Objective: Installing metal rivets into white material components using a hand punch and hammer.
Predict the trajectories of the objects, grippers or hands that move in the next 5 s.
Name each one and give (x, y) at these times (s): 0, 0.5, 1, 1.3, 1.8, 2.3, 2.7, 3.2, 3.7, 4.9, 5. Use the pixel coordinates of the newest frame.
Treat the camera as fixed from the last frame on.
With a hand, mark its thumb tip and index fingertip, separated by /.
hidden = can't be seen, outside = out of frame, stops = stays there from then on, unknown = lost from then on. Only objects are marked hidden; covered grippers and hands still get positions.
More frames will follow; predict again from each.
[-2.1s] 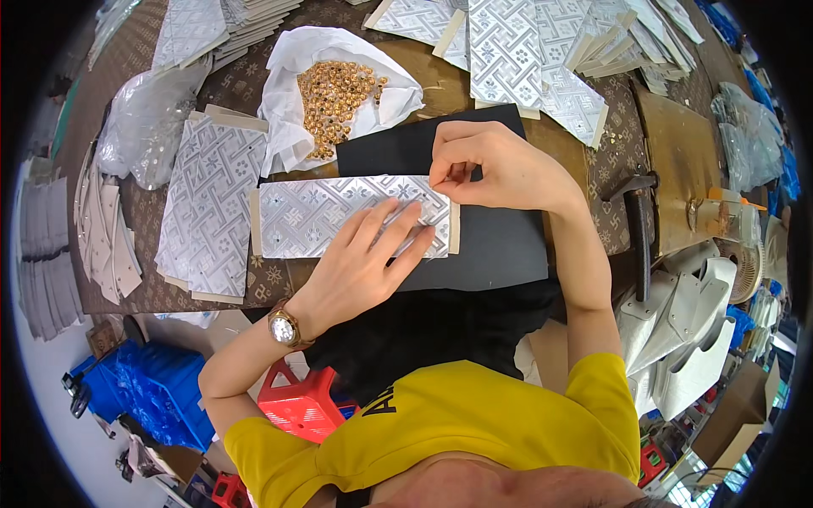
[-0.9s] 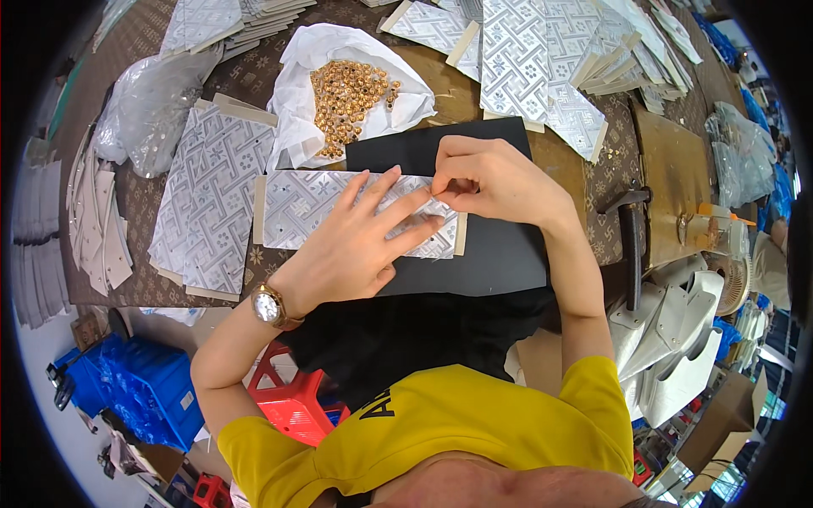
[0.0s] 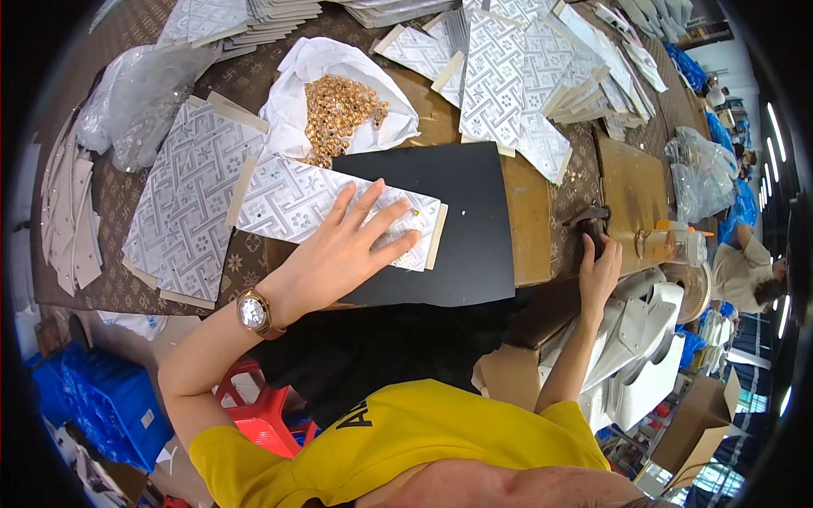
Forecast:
patterned white panel with cream back: (335, 211) (338, 208) (335, 209) (334, 212) (342, 147) (346, 150) (347, 155) (308, 132) (290, 138) (349, 175) (344, 185)
dark metal hammer: (592, 239) (472, 204) (608, 261) (528, 200) (590, 250) stops
left hand: (370, 251)/(412, 234) (370, 247)/(413, 233) (370, 247)/(412, 233) (364, 249)/(408, 235) (324, 119)/(332, 67) (329, 142)/(335, 87) (322, 142)/(333, 92) (238, 108)/(276, 86) (219, 111)/(258, 84) (344, 223)/(373, 171) (359, 227)/(402, 193)
right hand: (592, 238)/(604, 234) (469, 230)/(463, 183) (498, 237)/(501, 193) (527, 213)/(518, 194) (560, 202)/(569, 190) (382, 132)/(389, 123) (390, 127)/(397, 120) (435, 223)/(425, 210) (444, 238)/(430, 212) (577, 186)/(581, 184) (577, 182)/(581, 181)

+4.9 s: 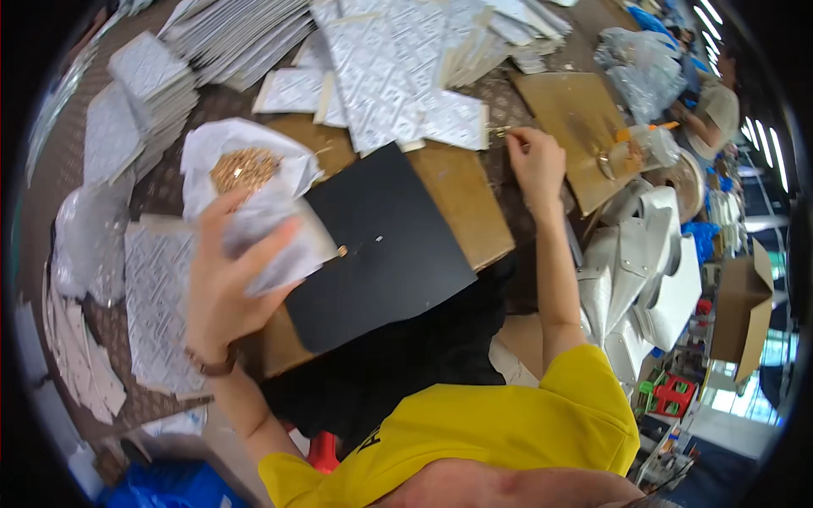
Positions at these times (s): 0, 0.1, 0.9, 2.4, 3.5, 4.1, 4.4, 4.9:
patterned white panel with cream back: (264, 244) (268, 252) (280, 257) (272, 263) (278, 263) (276, 260) (274, 261) (257, 241)
dark metal hammer: (568, 235) (568, 235) (568, 235) (568, 235) (541, 190) (518, 246) (475, 186) (553, 201)
left hand: (283, 285)/(278, 234) (301, 280)/(317, 238) (320, 280)/(332, 251) (330, 278)/(327, 258) (333, 276)/(325, 256) (332, 276)/(311, 253) (331, 278)/(311, 255) (283, 267)/(276, 259)
right hand: (511, 137)/(513, 133) (508, 133)/(512, 130) (395, 251)/(384, 244) (360, 254)/(349, 246) (540, 185)/(550, 177) (521, 240)/(485, 221) (477, 208)/(466, 185) (456, 201)/(465, 145)

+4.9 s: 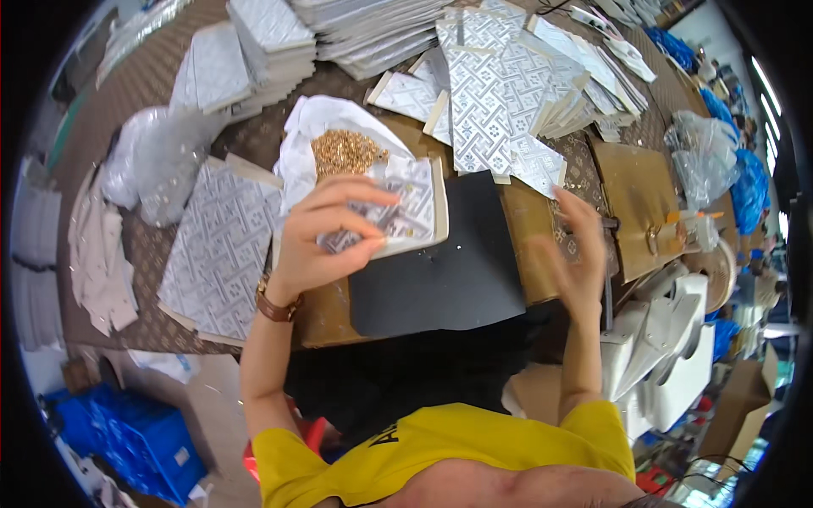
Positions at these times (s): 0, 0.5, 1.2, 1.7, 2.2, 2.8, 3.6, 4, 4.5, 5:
patterned white panel with cream back: (362, 213) (376, 109) (263, 181) (300, 180) (245, 191) (351, 212) (371, 258) stops
gold rivet stud: hidden hidden hidden hidden (433, 222) (442, 246) hidden hidden hidden hidden
left hand: (377, 244)/(375, 235) (211, 177)/(250, 129) (199, 184)/(248, 122) (236, 171)/(287, 137) (180, 191)/(252, 141) (357, 270)/(374, 213) (389, 300)/(422, 280) (399, 299)/(433, 275) (393, 297)/(433, 270) (392, 291)/(427, 268)
right hand: (532, 238)/(555, 192) (506, 132)/(486, 124) (378, 190)/(381, 181) (396, 188)/(396, 181) (444, 228)/(438, 218) (586, 199)/(588, 193) (533, 216)/(534, 209) (477, 257)/(470, 247) (474, 252)/(467, 242) (475, 248)/(470, 240)

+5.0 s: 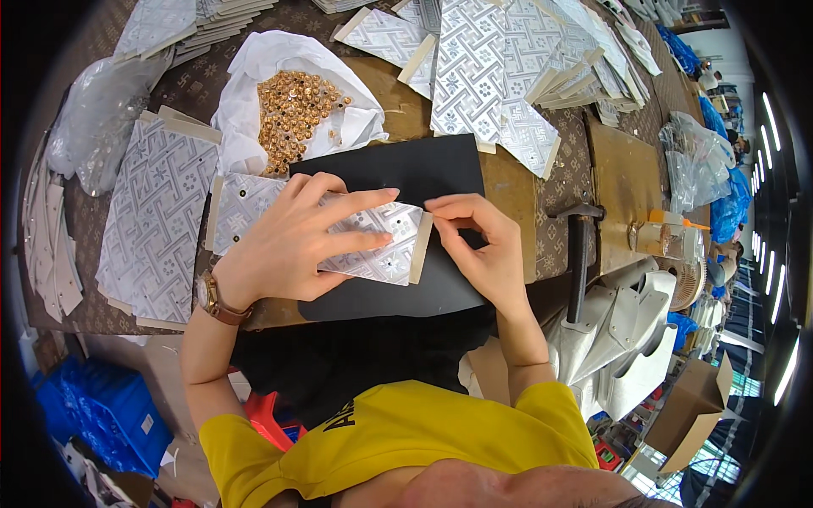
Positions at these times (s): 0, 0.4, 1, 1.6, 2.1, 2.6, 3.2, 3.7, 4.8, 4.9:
patterned white panel with cream back: (319, 227) (319, 229) (318, 230) (321, 227) (316, 228) (320, 228) (319, 221) (322, 233) (314, 183) (311, 189)
dark metal hammer: (578, 249) (578, 249) (578, 249) (583, 237) (579, 251) (582, 217) (581, 252) stops
left hand: (340, 269)/(382, 246) (337, 265)/(385, 247) (346, 269)/(383, 244) (349, 268)/(384, 242) (343, 266)/(375, 243) (348, 268)/(376, 246) (347, 258)/(373, 224) (353, 273)/(383, 246) (331, 220)/(357, 185) (331, 225)/(359, 193)
right hand: (440, 224)/(435, 214) (442, 228)/(435, 218) (417, 228)/(413, 220) (571, 231)/(581, 223) (576, 279)/(565, 250) (565, 244)/(576, 217) (557, 165)/(560, 160) (346, 141)/(345, 134) (531, 182)/(533, 171) (559, 180)/(563, 171)

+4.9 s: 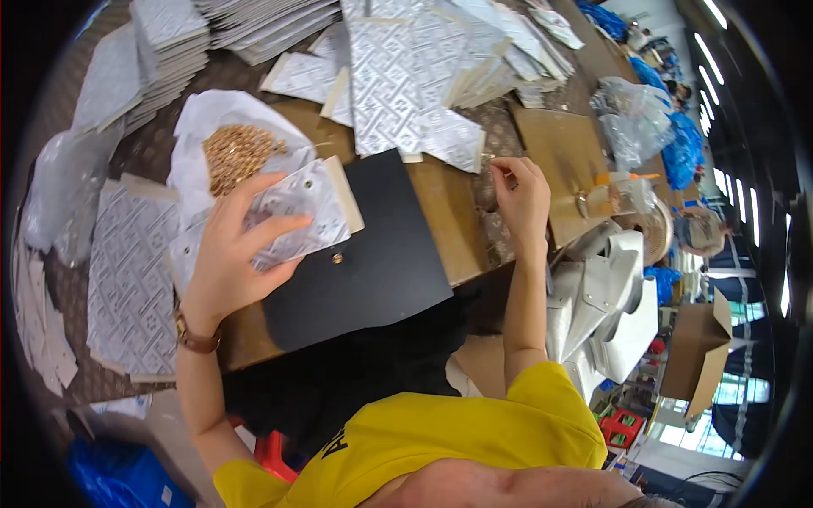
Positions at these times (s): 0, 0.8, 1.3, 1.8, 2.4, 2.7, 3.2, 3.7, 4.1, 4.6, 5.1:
patterned white panel with cream back: (264, 226) (271, 252) (272, 252) (271, 253) (270, 251) (272, 251) (271, 253) (270, 252) (269, 253) (273, 246) (301, 239)
dark metal hammer: (549, 260) (549, 260) (549, 260) (549, 260) (549, 260) (549, 260) (549, 260) (520, 215) (508, 221) (450, 220) (531, 222)
left hand: (288, 257)/(305, 222) (302, 286)/(319, 261) (313, 292)/(321, 262) (313, 288)/(319, 265) (316, 283)/(323, 266) (317, 281)/(324, 266) (316, 281)/(322, 268) (317, 277)/(318, 267) (320, 283)/(316, 268) (313, 277)/(310, 254) (300, 260)/(324, 250)
right hand: (494, 170)/(495, 161) (428, 216)/(425, 211) (382, 254)/(378, 249) (381, 256)/(379, 251) (388, 241)/(388, 236) (363, 256)/(360, 251) (404, 253)/(395, 245) (514, 211)/(535, 206) (500, 225)/(503, 221) (441, 227)/(439, 220) (501, 172)/(510, 167)

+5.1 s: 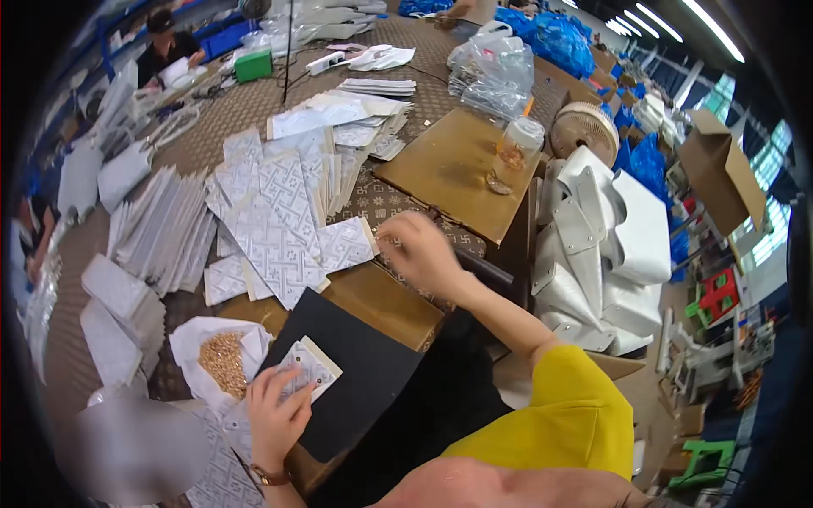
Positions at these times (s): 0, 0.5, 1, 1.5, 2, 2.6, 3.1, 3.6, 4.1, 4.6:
patterned white panel with cream back: (282, 391) (247, 384) (264, 393) (273, 405) (263, 387) (170, 437) outside outside outside hidden
left hand: (303, 402)/(310, 387) (197, 379)/(209, 359) (207, 373)/(221, 362) (209, 377)/(220, 365) (214, 377)/(220, 363) (162, 444)/(150, 432) (202, 418)/(187, 397) (271, 349)/(273, 319) (303, 356)/(335, 388) (306, 314)/(318, 307)
right hand: (381, 244)/(384, 233) (255, 378)/(252, 379) (265, 385)/(268, 387) (267, 393)/(270, 397) (268, 370)/(271, 376) (266, 323)/(264, 335) (263, 338)/(253, 345) (275, 395)/(249, 396) (258, 336)/(268, 392) (269, 257)/(261, 332)

